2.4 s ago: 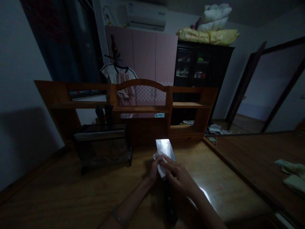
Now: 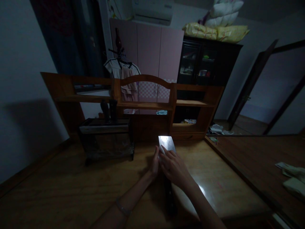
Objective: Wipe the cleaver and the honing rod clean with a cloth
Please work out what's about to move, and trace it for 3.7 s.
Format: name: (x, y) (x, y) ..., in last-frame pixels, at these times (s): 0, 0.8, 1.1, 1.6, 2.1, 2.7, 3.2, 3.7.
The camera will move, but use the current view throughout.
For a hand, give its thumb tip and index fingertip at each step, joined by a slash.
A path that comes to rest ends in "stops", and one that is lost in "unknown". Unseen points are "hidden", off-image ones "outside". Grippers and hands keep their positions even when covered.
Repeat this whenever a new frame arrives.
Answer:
white wiping cloth: (164, 155) (167, 156) (163, 159) (165, 156) (171, 159) (182, 162) (176, 168) (176, 170)
right hand: (163, 164)/(157, 151) (169, 160)/(165, 149) (165, 164)/(158, 154) (168, 164)/(161, 150) (178, 159)/(175, 151) (182, 161)/(176, 154) (177, 162)/(172, 157) (176, 162)/(171, 158)

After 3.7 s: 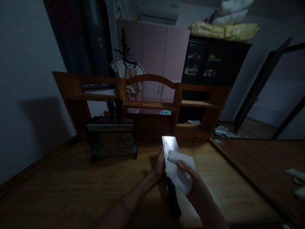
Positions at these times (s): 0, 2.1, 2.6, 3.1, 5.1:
white wiping cloth: (180, 171) (180, 173) (180, 173) (180, 173) (194, 144)
right hand: (181, 163)/(175, 159) (181, 166)/(177, 163) (181, 162)/(173, 159) (181, 163)/(175, 161) (191, 148)/(189, 140)

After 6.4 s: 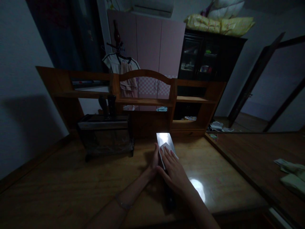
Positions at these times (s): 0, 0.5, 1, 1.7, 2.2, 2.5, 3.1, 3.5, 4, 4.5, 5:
white wiping cloth: (167, 155) (171, 151) (169, 155) (170, 160) (170, 152) (170, 158) (170, 158) (167, 152) (165, 150) (163, 155) (161, 145)
right hand: (160, 168)/(161, 150) (165, 160)/(167, 145) (162, 170)/(164, 150) (168, 175)/(167, 157) (166, 162)/(167, 146) (169, 172)/(168, 156) (174, 164)/(168, 152) (169, 154)/(163, 144) (166, 154)/(159, 144) (165, 160)/(159, 150) (163, 150)/(159, 141)

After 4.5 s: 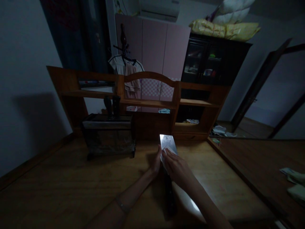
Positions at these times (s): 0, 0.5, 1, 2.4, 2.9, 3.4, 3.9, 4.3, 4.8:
white wiping cloth: (165, 158) (163, 147) (166, 147) (168, 150) (168, 150) (170, 152) (169, 150) (172, 158) (171, 153)
right hand: (167, 162)/(161, 152) (165, 153)/(161, 143) (167, 156)/(163, 145) (169, 156)/(165, 146) (168, 156)/(165, 145) (169, 158)/(166, 147) (168, 156)/(165, 145) (171, 164)/(167, 151) (169, 159)/(166, 146)

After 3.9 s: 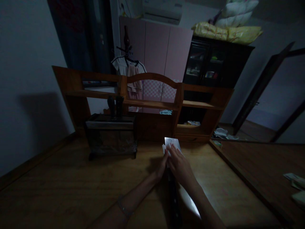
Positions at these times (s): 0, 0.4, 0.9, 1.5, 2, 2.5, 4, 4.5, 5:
white wiping cloth: (171, 151) (174, 160) (173, 155) (172, 148) (172, 150) (172, 157) (173, 157) (171, 150) (173, 161)
right hand: (170, 158)/(167, 146) (173, 166)/(169, 153) (171, 161)/(168, 148) (170, 154)/(169, 143) (171, 155)/(168, 145) (170, 161)/(168, 149) (173, 163)/(170, 150) (171, 157)/(167, 146) (174, 168)/(171, 155)

